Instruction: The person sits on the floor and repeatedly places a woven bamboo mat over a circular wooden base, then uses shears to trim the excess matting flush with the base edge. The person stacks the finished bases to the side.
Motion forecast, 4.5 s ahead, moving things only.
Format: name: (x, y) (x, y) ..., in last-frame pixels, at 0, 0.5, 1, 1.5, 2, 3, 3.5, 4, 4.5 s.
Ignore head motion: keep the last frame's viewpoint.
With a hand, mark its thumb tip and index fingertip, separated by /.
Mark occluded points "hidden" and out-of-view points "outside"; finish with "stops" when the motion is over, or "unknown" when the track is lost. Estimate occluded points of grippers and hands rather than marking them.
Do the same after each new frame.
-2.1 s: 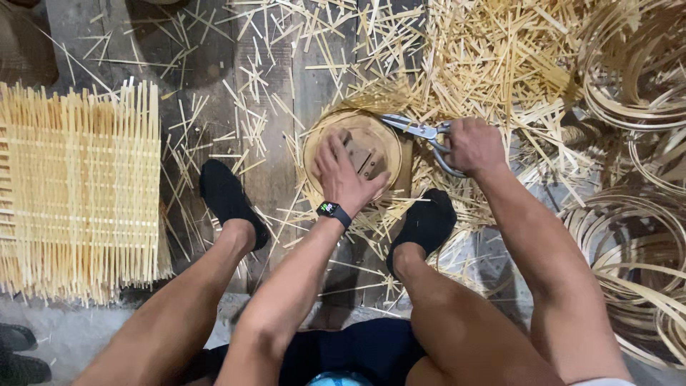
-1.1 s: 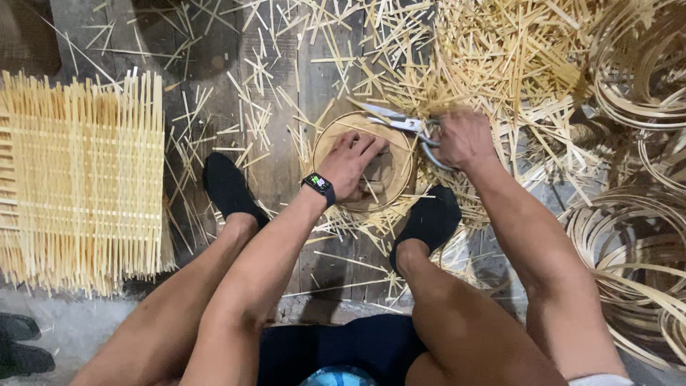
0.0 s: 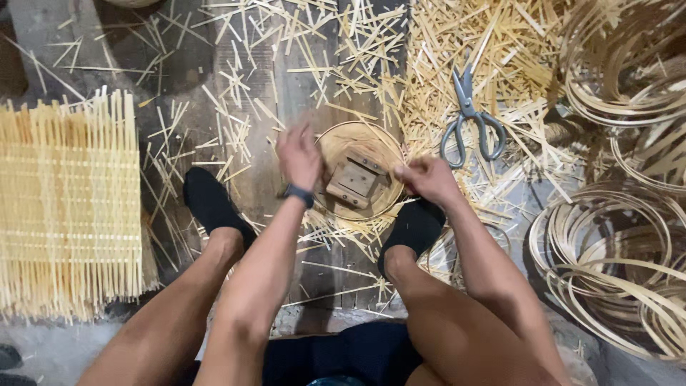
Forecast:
round wooden mold with handle: (357, 172) (359, 169) (342, 151) (371, 145) (444, 145) (437, 157) (431, 150) (404, 160) (346, 138)
round woven bamboo tray: (357, 170) (359, 169) (342, 151) (357, 130) (324, 136) hidden hidden hidden hidden
left hand: (316, 133)/(312, 127) (316, 162)/(313, 161) (328, 188)/(332, 185) (331, 148)/(328, 126) (270, 106)/(272, 121) outside outside outside (302, 135)/(304, 124)
right hand: (400, 172)/(408, 170) (403, 170)/(403, 173) (379, 176)/(380, 180) (357, 170)/(400, 132) (464, 168)/(464, 132) (456, 170)/(466, 144) (449, 165)/(466, 133) (422, 179)/(437, 134) (393, 137)/(372, 132)

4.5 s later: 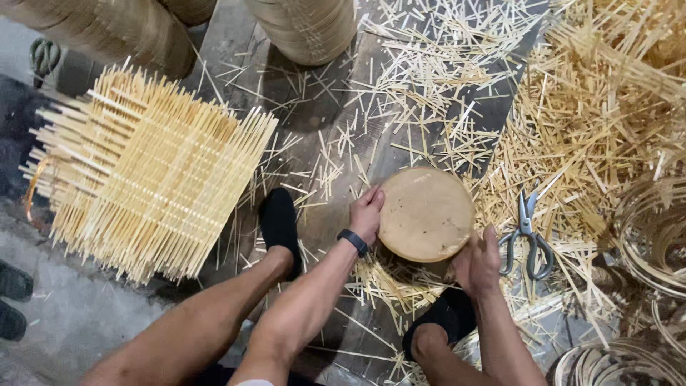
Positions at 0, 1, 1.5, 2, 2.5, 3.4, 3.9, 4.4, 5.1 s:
woven bamboo mat: (163, 177) (409, 212) (412, 216) (396, 207) (408, 208) (438, 235) stops
thin bamboo hoop: hidden hidden hidden hidden hidden hidden (528, 365) (504, 385) (459, 280)
left hand: (385, 198)/(386, 190) (396, 298)/(416, 266) (394, 237)/(378, 199) (399, 264)/(425, 227) (395, 263)/(429, 225) (502, 183)/(502, 169) (488, 249)/(500, 265) (469, 221)/(481, 282) (404, 178)/(393, 212)
right hand: (474, 229)/(452, 219) (479, 239)/(471, 232) (462, 249)/(465, 243) (484, 244)/(486, 238) (594, 251)/(606, 252) outside/(670, 353) (532, 297)/(558, 293) (478, 292)/(512, 301) (598, 257)/(556, 278)

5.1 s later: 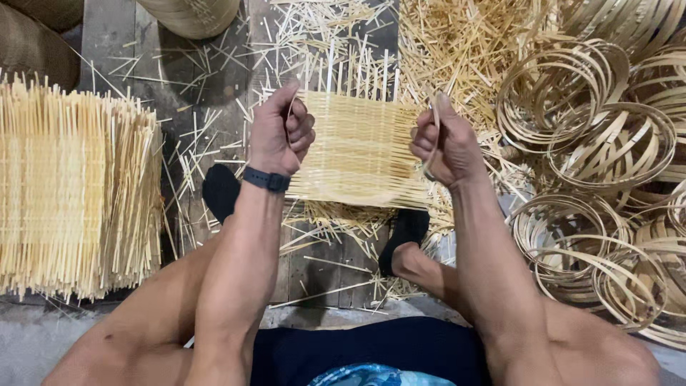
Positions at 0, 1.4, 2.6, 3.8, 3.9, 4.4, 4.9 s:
grey metal shears: (443, 120) (443, 120) (443, 120) (443, 120) (443, 120) (443, 120) (441, 144)
woven bamboo mat: (354, 150) (354, 150) (362, 132) (351, 153) (351, 153) (350, 132) (345, 145)
thin bamboo hoop: (362, 155) (347, 150) (364, 137) (352, 152) (353, 152) (352, 129) (348, 140)
left hand: (289, 82)/(290, 113) (303, 144)/(298, 138) (359, 94)/(359, 92) (345, 101)/(332, 119) (340, 97)/(331, 113) (348, 105)/(337, 97) (315, 182)/(319, 153)
right hand: (448, 99)/(428, 126) (391, 149)/(397, 146) (332, 187)/(334, 150) (378, 104)/(380, 127) (379, 105)/(382, 129) (478, 131)/(488, 140) (434, 178)/(456, 165)

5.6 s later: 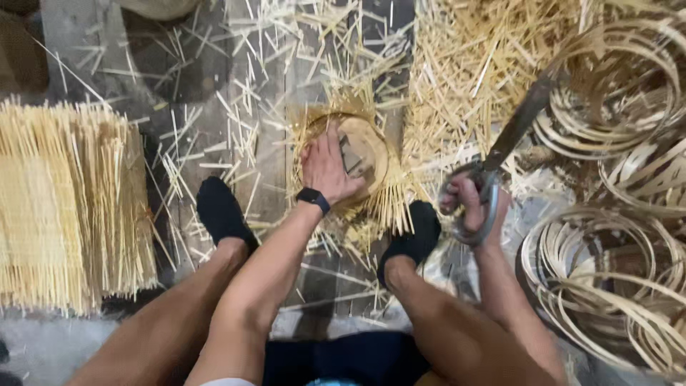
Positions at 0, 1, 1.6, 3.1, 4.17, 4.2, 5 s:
grey metal shears: (491, 166) (427, 159) (423, 145) (417, 142) (404, 138) (404, 138) (393, 138)
round wooden mold with handle: (349, 158) (354, 159) (360, 167) (349, 169) (348, 165) (349, 165) (343, 163)
left hand: (362, 177)/(334, 118) (366, 185)/(348, 134) (349, 194)/(368, 143) (366, 201)/(370, 153) (351, 194)/(351, 138) (348, 194)/(353, 139) (361, 199)/(374, 155)
right hand: (461, 182)/(453, 182) (422, 176)/(448, 167) (428, 157)/(447, 145) (432, 147)/(439, 143) (440, 138)/(444, 139) (439, 139)/(443, 142) (427, 148)/(432, 142)

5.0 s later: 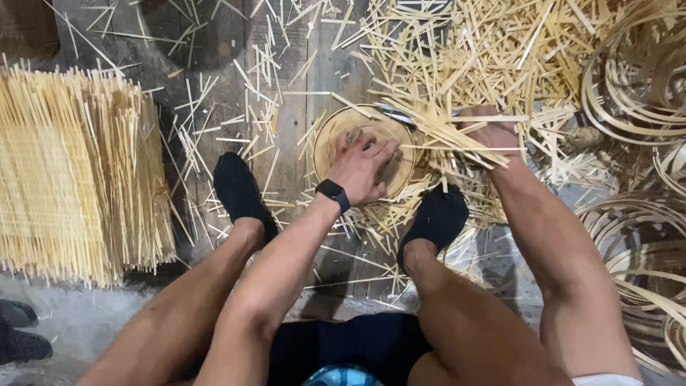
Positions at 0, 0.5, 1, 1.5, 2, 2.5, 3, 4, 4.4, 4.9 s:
grey metal shears: (418, 120) (462, 152) (506, 184) (501, 94) (474, 99) stops
round wooden mold with handle: (366, 153) (368, 156) (376, 148) (400, 153) (400, 153) (396, 160) (399, 152) (430, 151) (501, 138) (495, 138)
woven bamboo mat: (366, 153) (368, 156) (366, 149) (369, 153) (390, 160) (384, 158) (389, 148) (407, 127) (356, 122) (371, 69)
thin bamboo hoop: (366, 153) (368, 156) (366, 149) (369, 153) (390, 160) (384, 158) (389, 148) (407, 127) (356, 122) (371, 69)
left hand: (381, 186)/(397, 140) (380, 190)/(401, 149) (398, 164)/(369, 119) (357, 115)/(345, 104) (395, 114)/(392, 107) (343, 147)/(337, 143) (351, 177)/(351, 177) (384, 148)/(381, 141) (323, 98)/(314, 99) (347, 136)/(362, 113)
right hand: (454, 132)/(461, 125) (490, 135)/(500, 134) (508, 198)/(525, 194) (496, 107)/(513, 115) (428, 145)/(434, 149) (427, 173)/(427, 174) (424, 176)/(422, 179) (427, 157)/(414, 140) (484, 147)/(544, 119) (477, 144)/(534, 115)

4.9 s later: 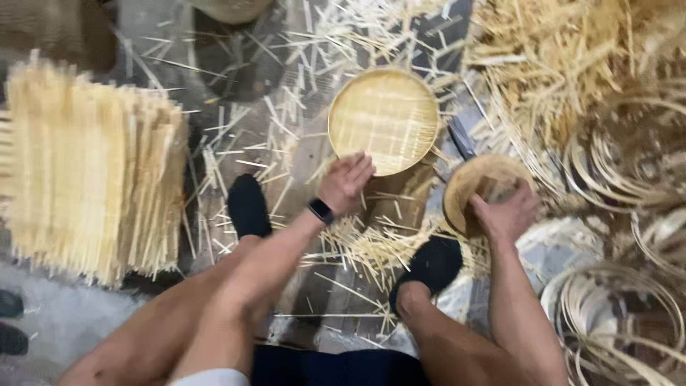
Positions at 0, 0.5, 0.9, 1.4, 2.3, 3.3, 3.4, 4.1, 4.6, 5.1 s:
round wooden mold with handle: (488, 195) (485, 190) (485, 189) (412, 177) (388, 171) hidden hidden hidden hidden hidden
woven bamboo mat: (70, 169) (70, 169) (70, 169) (70, 169) (54, 152) (375, 183) (377, 183) (371, 178) (372, 181) (361, 291)
thin bamboo hoop: hidden hidden hidden hidden hidden hidden hidden (654, 159) (670, 238) (437, 289)
right hand: (472, 199)/(523, 179) (471, 193)/(522, 174) (470, 194)/(521, 175) (464, 179)/(447, 166) (437, 211)/(430, 212) (428, 198)/(432, 187) (430, 197)/(432, 187) (672, 179)/outside outside (531, 270)/(528, 241)

